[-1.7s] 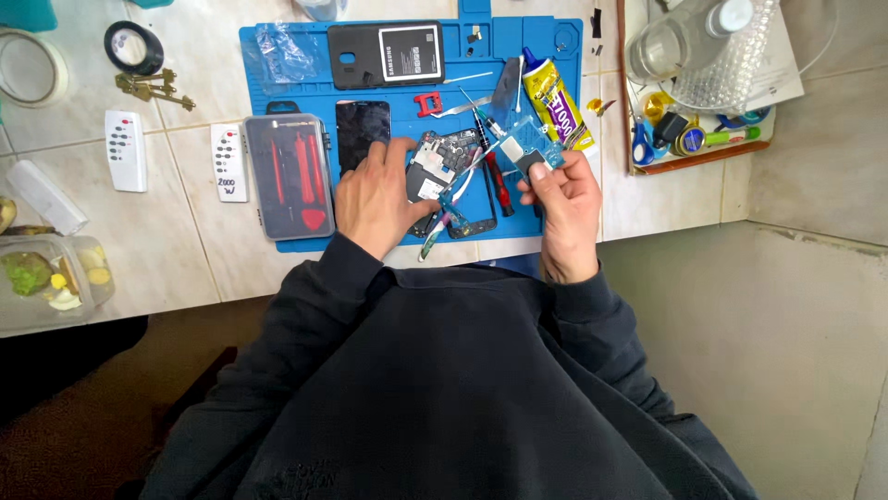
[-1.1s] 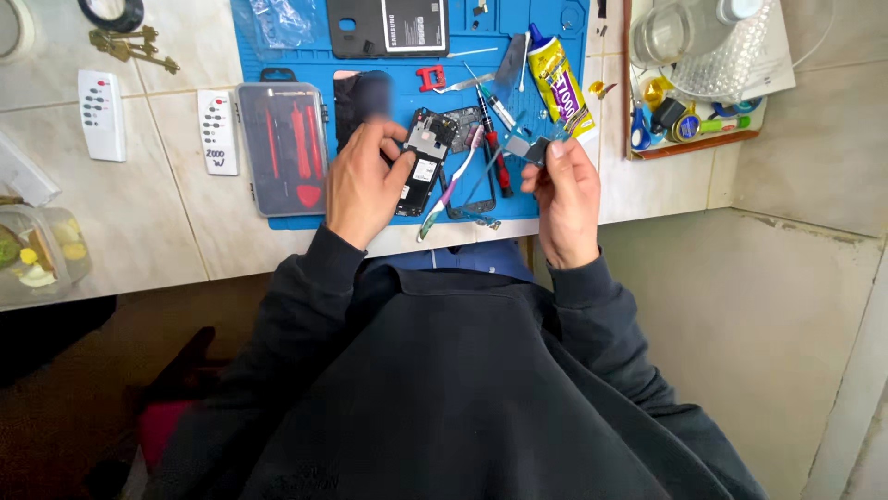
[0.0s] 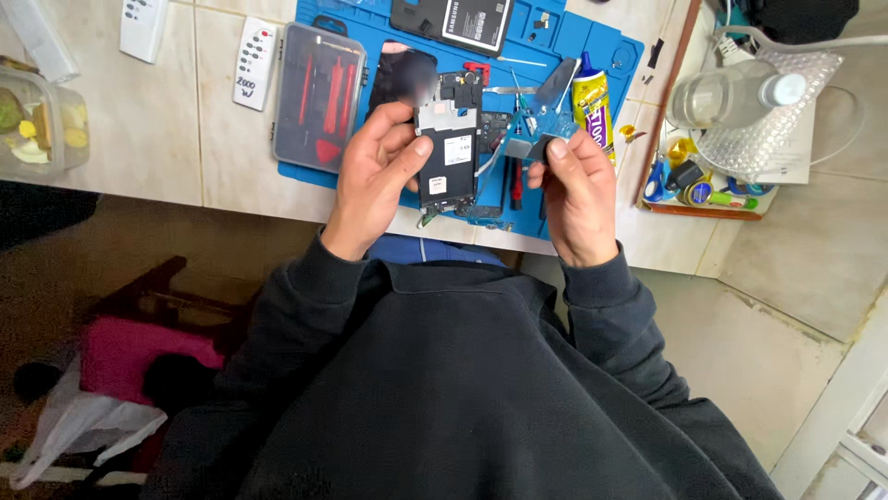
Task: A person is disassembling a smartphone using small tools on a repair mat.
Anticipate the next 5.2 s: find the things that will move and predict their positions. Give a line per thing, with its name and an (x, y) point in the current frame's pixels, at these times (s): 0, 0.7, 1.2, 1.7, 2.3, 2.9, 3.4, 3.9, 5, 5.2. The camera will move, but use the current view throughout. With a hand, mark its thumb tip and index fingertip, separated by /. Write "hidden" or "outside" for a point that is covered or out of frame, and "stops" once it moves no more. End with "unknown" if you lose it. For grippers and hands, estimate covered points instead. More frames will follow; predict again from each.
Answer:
black and silver phone midframe: (448, 143) (411, 142) (425, 139) (409, 115) (374, 98) (357, 98) (342, 93) (354, 99) (379, 132) (409, 134)
blue phone motherboard: (536, 139) (498, 136) (548, 117) (525, 95) (517, 123) (499, 126) (493, 119) (498, 108) (515, 105) (514, 107)
left hand: (432, 145)/(429, 109) (385, 130)/(398, 104) (393, 123)/(403, 95) (371, 96)/(386, 69) (355, 35)/(448, 19) (325, 24)/(450, 11) (298, 30)/(444, 7) (311, 27)/(453, 24) (349, 50)/(451, 66) (387, 75)/(407, 65)
right hand: (557, 145)/(552, 155) (527, 134)/(533, 145) (579, 112)/(576, 123) (550, 86)/(562, 100) (542, 107)/(549, 118) (518, 110)/(530, 117) (513, 105)/(526, 117) (514, 103)/(529, 108) (542, 96)/(553, 106) (547, 98)/(555, 109)

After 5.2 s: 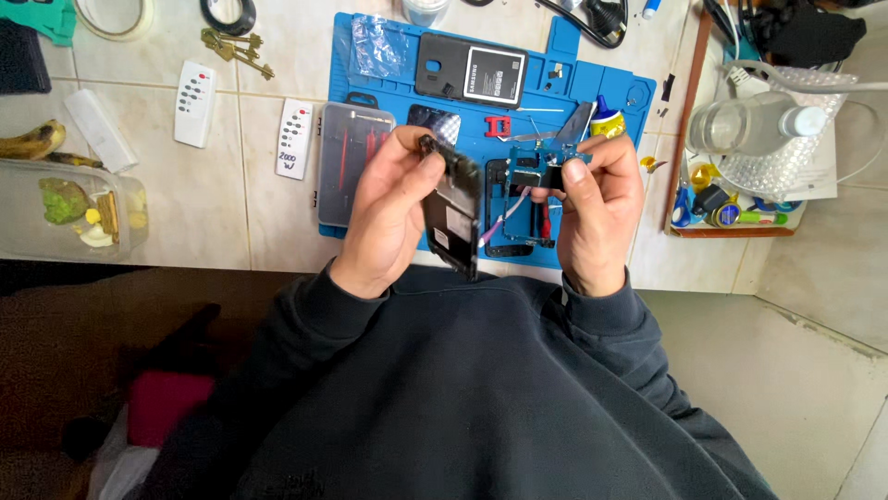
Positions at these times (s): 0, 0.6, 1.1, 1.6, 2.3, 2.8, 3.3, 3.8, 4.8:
black and silver phone midframe: (451, 208) (485, 202) (491, 202) (498, 201) (497, 211) (490, 217) (488, 214) (489, 207) (489, 207)
blue phone motherboard: (544, 171) (506, 172) (501, 168) (504, 171) (500, 175) (494, 183) (493, 178) (493, 170) (513, 166)
left hand: (429, 162)/(443, 147) (462, 162)/(478, 108) (464, 161)/(480, 113) (469, 161)/(490, 114) (489, 173)/(502, 126) (497, 177)/(509, 140) (488, 164)/(509, 135) (473, 149)/(504, 125) (469, 145)/(499, 127)
right hand: (576, 163)/(583, 170) (536, 168)/(552, 167) (521, 163)/(544, 162) (521, 167)/(548, 160) (517, 170)/(546, 148) (516, 181)/(524, 166) (511, 186)/(519, 171) (522, 170)/(526, 140) (527, 172)/(549, 155)

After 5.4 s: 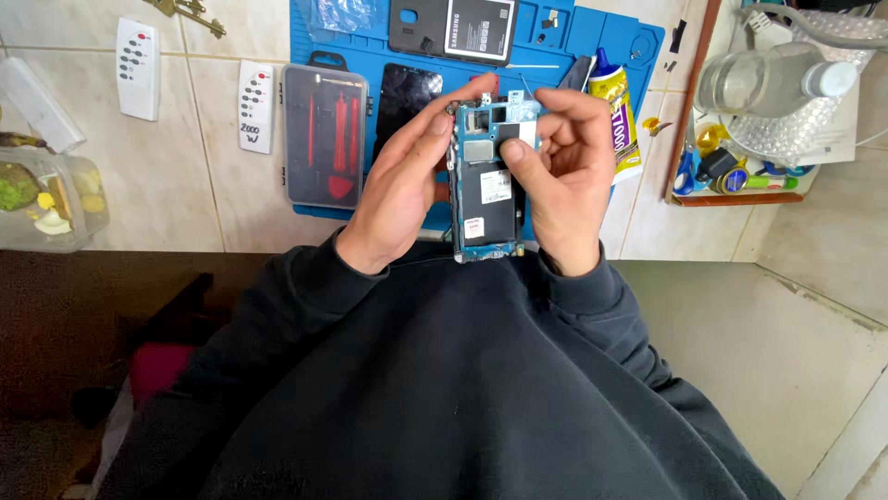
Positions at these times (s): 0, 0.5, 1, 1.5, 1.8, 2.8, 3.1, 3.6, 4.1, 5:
black and silver phone midframe: (486, 182) (486, 190) (491, 192) (492, 184) (494, 177) (503, 176) (493, 181) (499, 178) (490, 173) (493, 181)
blue phone motherboard: (497, 135) (497, 147) (499, 145) (499, 144) (498, 137) (505, 138) (508, 140) (513, 139) (517, 136) (505, 137)
left hand: (447, 120)/(486, 80) (443, 120)/(491, 82) (452, 131)/(503, 98) (449, 128)/(496, 94) (473, 143)/(499, 90) (484, 141)/(511, 97) (481, 138)/(506, 87) (467, 123)/(499, 85) (457, 112)/(485, 70) (455, 110)/(483, 71)
right hand: (510, 141)/(545, 100) (507, 173)/(543, 116) (504, 167)/(544, 117) (504, 159)/(548, 112) (513, 148)/(544, 96) (525, 142)/(549, 91) (519, 143)/(540, 90) (521, 139)/(558, 95) (538, 134)/(561, 98) (519, 134)/(544, 99)

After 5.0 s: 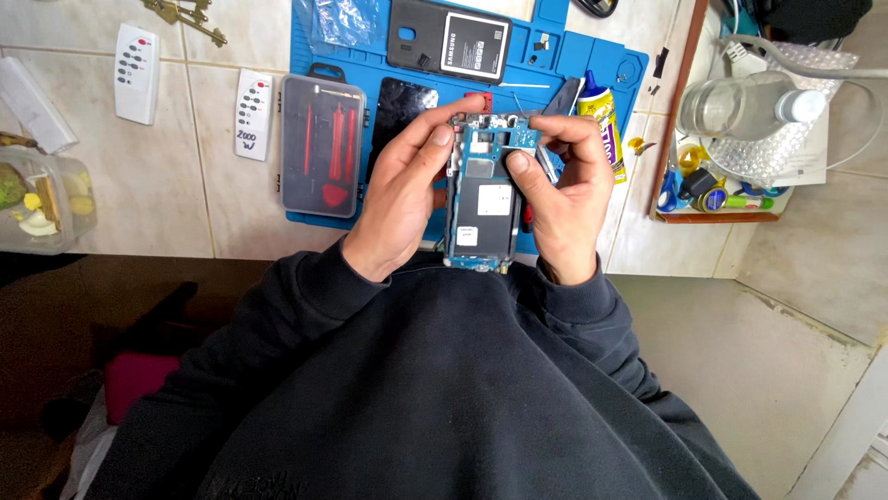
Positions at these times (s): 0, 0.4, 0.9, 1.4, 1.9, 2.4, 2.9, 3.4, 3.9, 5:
blue phone motherboard: (498, 153) (496, 155) (493, 154) (491, 153) (502, 145) (498, 145) (486, 151) (481, 165) (472, 160) (472, 148)
left hand: (451, 125)/(478, 90) (457, 128)/(487, 94) (454, 129)/(484, 100) (448, 128)/(477, 99) (478, 155)/(485, 96) (476, 154)/(479, 96) (467, 150)/(465, 111) (469, 162)/(470, 141) (460, 151)/(463, 131) (458, 145)/(471, 130)
right hand: (511, 150)/(535, 118) (506, 152)/(532, 119) (501, 152)/(531, 118) (500, 151)/(531, 115) (525, 142)/(555, 112) (514, 148)/(549, 109) (510, 147)/(506, 131) (495, 156)/(491, 154) (488, 171)/(488, 164) (502, 153)/(498, 139)

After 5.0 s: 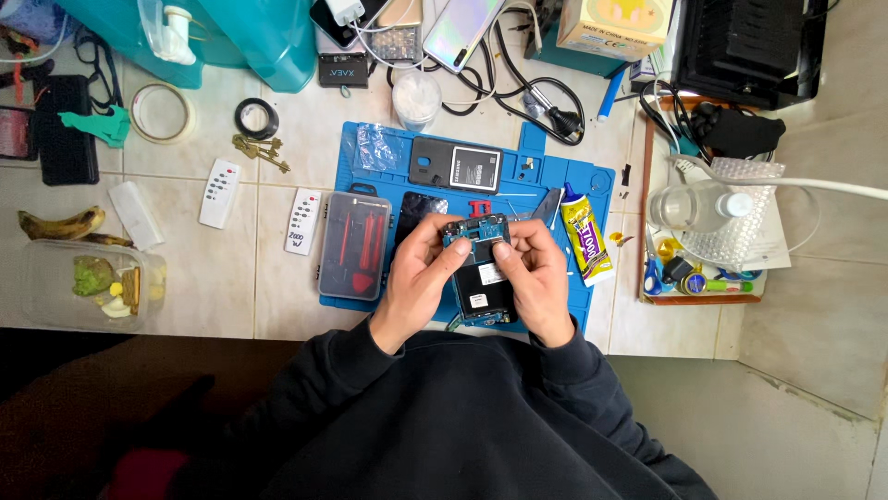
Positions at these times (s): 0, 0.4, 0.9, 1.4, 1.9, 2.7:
black and silver phone midframe: (480, 271) (483, 269) (468, 262) (470, 260) (459, 254) (468, 264)
blue phone motherboard: (476, 240) (480, 236) (488, 236) (559, 247) (546, 237) (508, 233)
left hand: (465, 237)/(474, 227) (468, 240)/(479, 216) (465, 238)/(456, 211) (462, 226)/(454, 175) (452, 221)/(451, 179) (467, 225)/(475, 189)
right hand: (501, 243)/(497, 234) (503, 241)/(506, 216) (492, 249)/(508, 238) (583, 236)/(565, 242) (596, 229)/(523, 216) (511, 225)/(525, 221)

